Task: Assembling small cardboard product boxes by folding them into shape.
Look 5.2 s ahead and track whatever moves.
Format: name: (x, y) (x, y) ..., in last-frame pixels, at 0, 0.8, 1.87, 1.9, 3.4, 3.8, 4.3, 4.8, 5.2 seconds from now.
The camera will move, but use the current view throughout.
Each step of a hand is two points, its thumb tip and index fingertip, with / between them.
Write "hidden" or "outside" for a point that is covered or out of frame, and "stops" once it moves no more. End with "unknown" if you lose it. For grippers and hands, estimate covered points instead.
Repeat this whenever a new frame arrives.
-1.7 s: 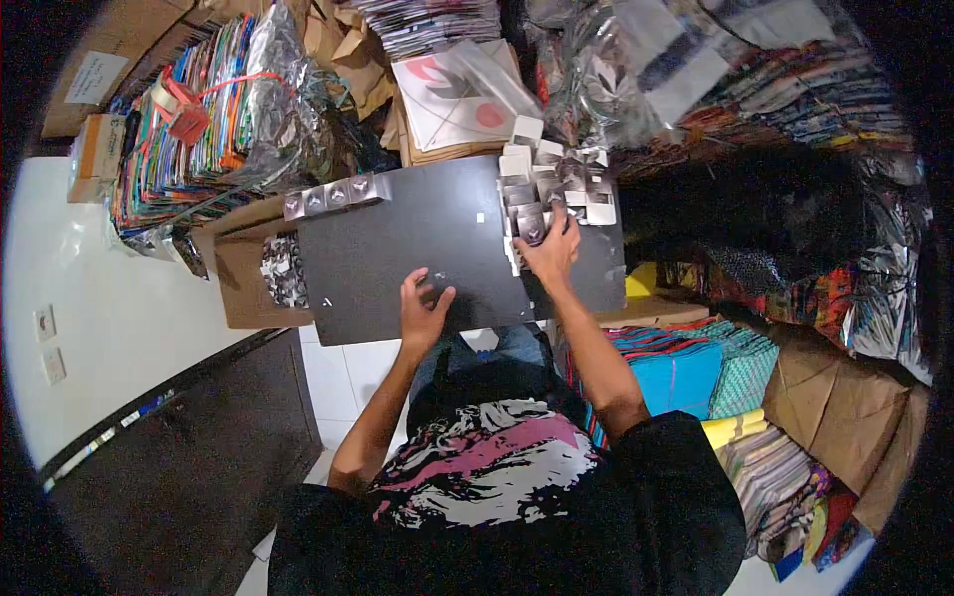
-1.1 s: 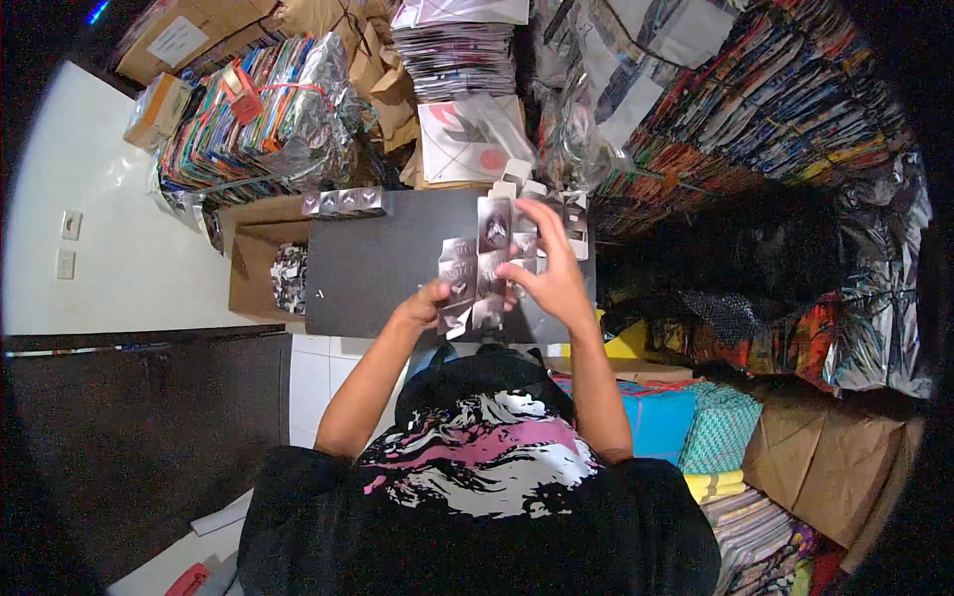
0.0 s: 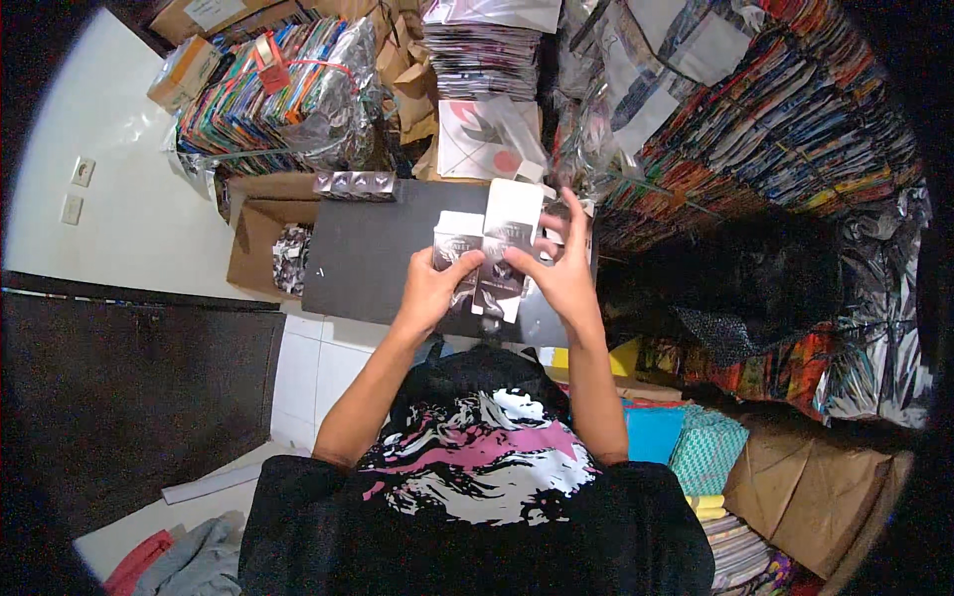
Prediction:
small dark printed cardboard product box: (486, 256) (492, 239) (482, 247) (478, 247) (344, 263) (339, 268) (345, 273) (369, 259) (399, 251)
left hand: (482, 256)/(479, 256) (512, 282)/(448, 198) (450, 247)/(475, 253) (440, 242)/(473, 251) (336, 255)/(343, 252) (330, 262)/(341, 260) (334, 267)/(352, 248) (359, 236)/(376, 227) (373, 219)/(416, 223)
right hand: (505, 255)/(561, 193) (502, 250)/(498, 222) (492, 241)/(500, 221) (493, 237)/(502, 215) (348, 252)/(371, 233) (344, 261)/(371, 234) (355, 251)/(383, 228) (364, 241)/(386, 213) (394, 284)/(425, 215)

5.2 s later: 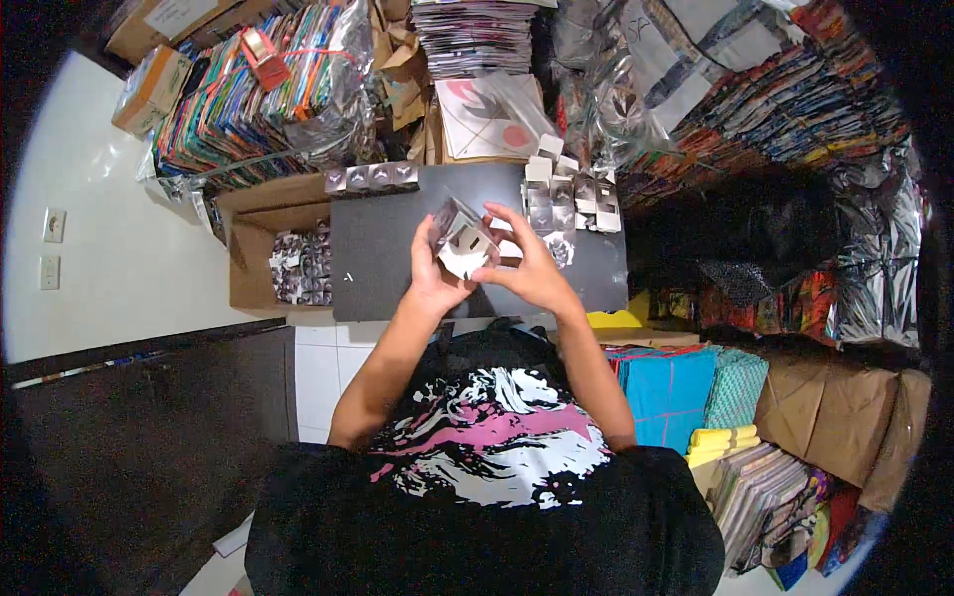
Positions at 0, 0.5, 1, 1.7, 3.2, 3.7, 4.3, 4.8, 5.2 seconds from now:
small dark printed cardboard product box: (467, 244) (541, 209) (517, 231) (494, 229) (407, 251) (451, 231) (516, 220) (505, 226) (466, 235)
left hand: (426, 214)/(476, 213) (497, 229)/(495, 239) (545, 254)/(505, 219) (501, 250)/(471, 220) (409, 278)/(395, 223) (444, 252)/(432, 244) (509, 242)/(499, 234) (514, 256)/(471, 197) (479, 262)/(444, 196)
right hand: (474, 280)/(490, 204) (532, 221)/(548, 187) (536, 240)/(538, 198) (501, 231)/(512, 193) (412, 265)/(414, 255) (468, 250)/(474, 241) (530, 235)/(536, 230) (523, 250)/(529, 231) (476, 270)/(479, 237)

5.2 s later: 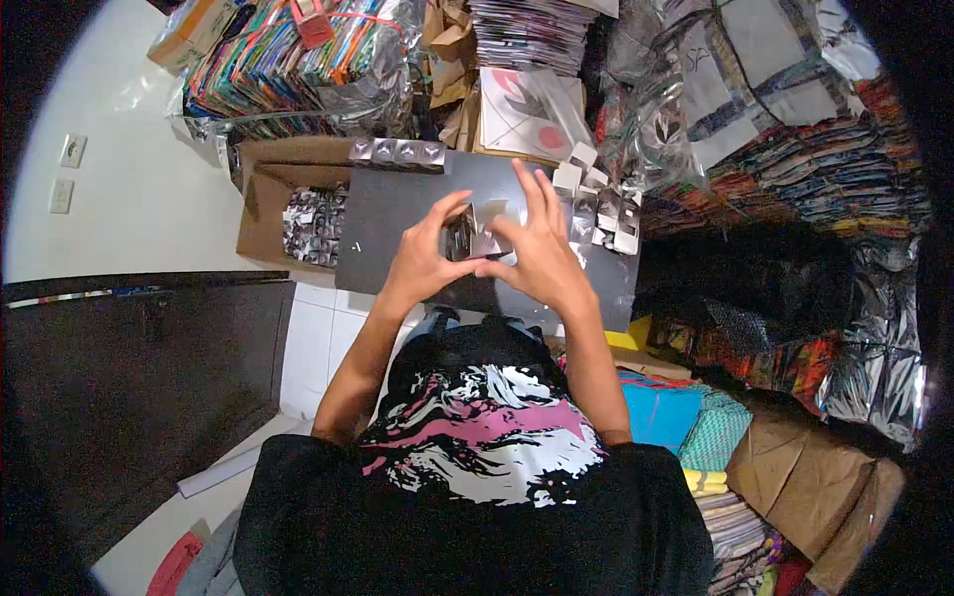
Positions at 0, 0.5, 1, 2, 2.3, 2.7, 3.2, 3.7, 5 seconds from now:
small dark printed cardboard product box: (480, 232) (435, 215) (421, 225) (416, 238) (419, 237) (408, 232) (428, 219) (508, 238) (510, 252)
left hand: (488, 262)/(466, 190) (438, 217)/(413, 172) (425, 260)/(406, 179) (410, 269)/(402, 210) (412, 267)/(405, 203) (415, 259)/(404, 193) (433, 246)/(410, 166) (503, 264)/(488, 200) (524, 288)/(518, 198)
right hand: (483, 269)/(493, 237) (451, 239)/(435, 208) (430, 230)/(435, 213) (409, 258)/(420, 256) (417, 260)/(428, 257) (420, 249)/(425, 230) (485, 224)/(490, 190) (535, 229)/(536, 211) (546, 250)/(536, 232)

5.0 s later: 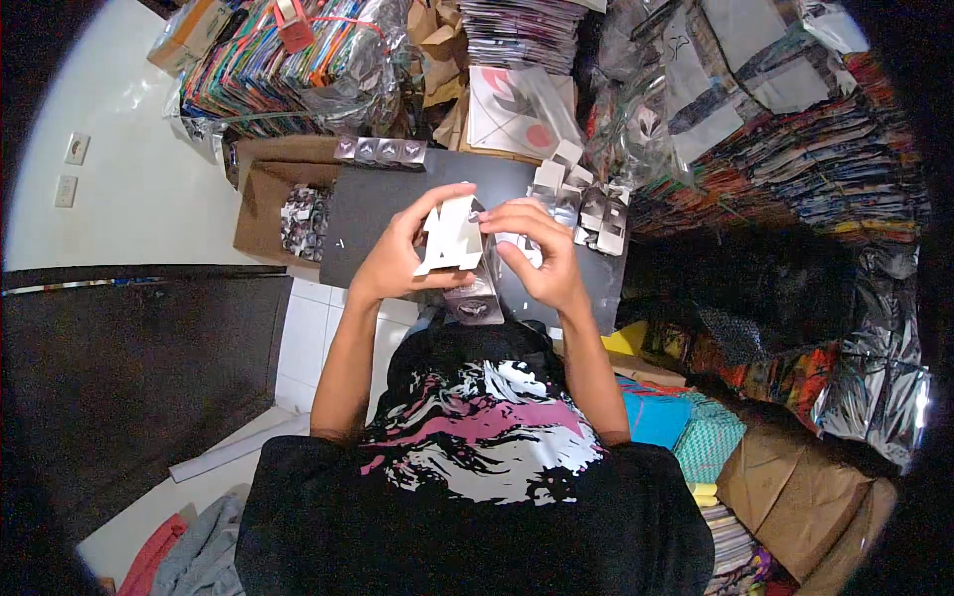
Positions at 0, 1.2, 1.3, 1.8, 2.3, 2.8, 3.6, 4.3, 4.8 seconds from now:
small dark printed cardboard product box: (459, 247) (420, 202) (421, 201) (466, 203) (513, 211) (495, 258) (408, 208) (427, 222) (434, 219)
left hand: (473, 284)/(470, 193) (416, 223)/(407, 218) (413, 218)/(404, 216) (455, 220)/(445, 216) (507, 253)/(472, 156) (489, 305)/(504, 223) (437, 226)/(418, 183) (455, 246)/(424, 189) (454, 238)/(449, 201)
right hand: (499, 246)/(486, 227) (437, 224)/(435, 217) (443, 221)/(448, 212) (484, 223)/(487, 217) (532, 229)/(539, 221) (516, 286)/(507, 260) (453, 219)/(439, 197) (437, 212)/(441, 201) (440, 226)/(438, 192)

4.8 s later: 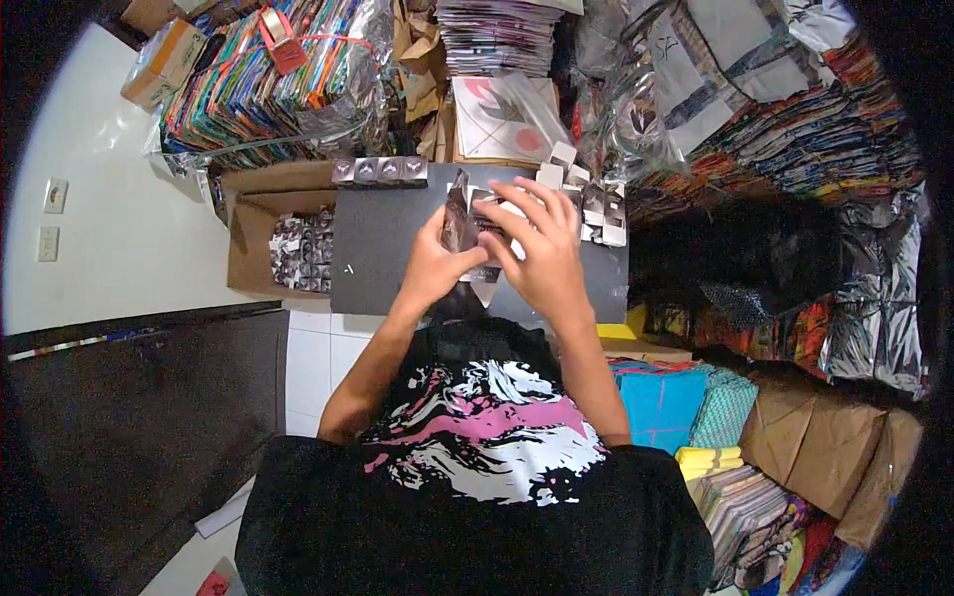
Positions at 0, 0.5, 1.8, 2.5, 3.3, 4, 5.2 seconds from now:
left hand: (492, 249)/(478, 214) (497, 257)/(467, 199) (490, 257)/(459, 208) (492, 268)/(460, 219) (470, 264)/(439, 218) (468, 267)/(456, 205) (495, 271)/(437, 205)
right hand: (485, 240)/(482, 206) (488, 255)/(484, 244) (508, 246)/(514, 238) (498, 262)/(501, 253) (468, 268)/(470, 235) (510, 235)/(541, 189) (498, 245)/(503, 231)

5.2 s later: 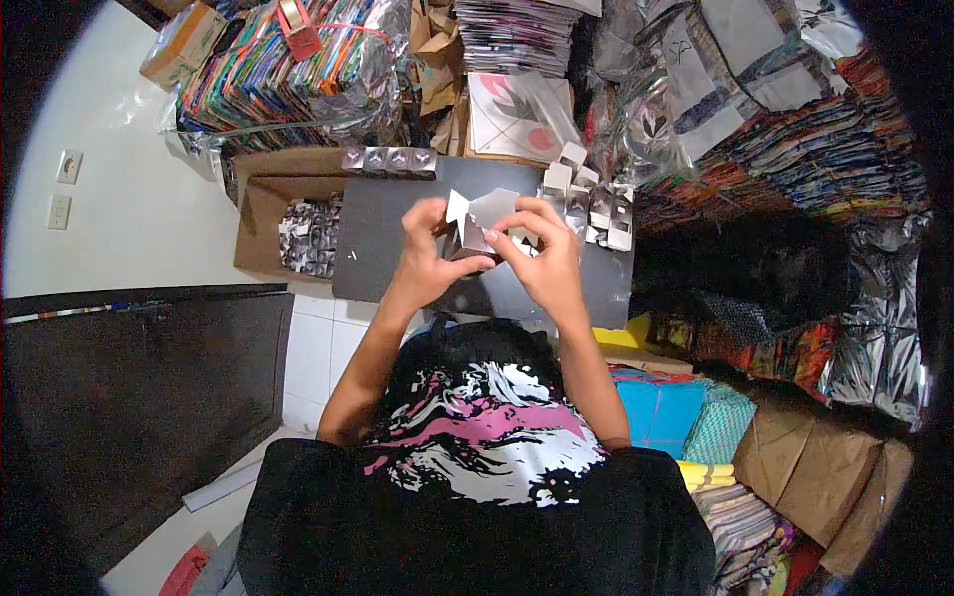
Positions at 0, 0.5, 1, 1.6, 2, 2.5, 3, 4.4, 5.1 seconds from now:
small dark printed cardboard product box: (481, 228) (479, 227) (479, 225) (482, 249) (487, 255) (488, 256) (488, 256) (503, 264) (498, 262)
left hand: (490, 263)/(437, 194) (488, 266)/(456, 220) (482, 257)/(474, 224) (486, 288)/(482, 245) (487, 290)/(482, 250) (488, 286)/(483, 252) (486, 294)/(481, 258) (493, 294)/(503, 253) (493, 290)/(492, 235)
right hand: (493, 236)/(500, 223) (484, 251)/(486, 227) (484, 250)/(492, 222) (503, 253)/(492, 230) (502, 255)/(497, 239) (497, 255)/(504, 244) (496, 254)/(501, 238) (523, 261)/(515, 252) (512, 260)/(509, 251)

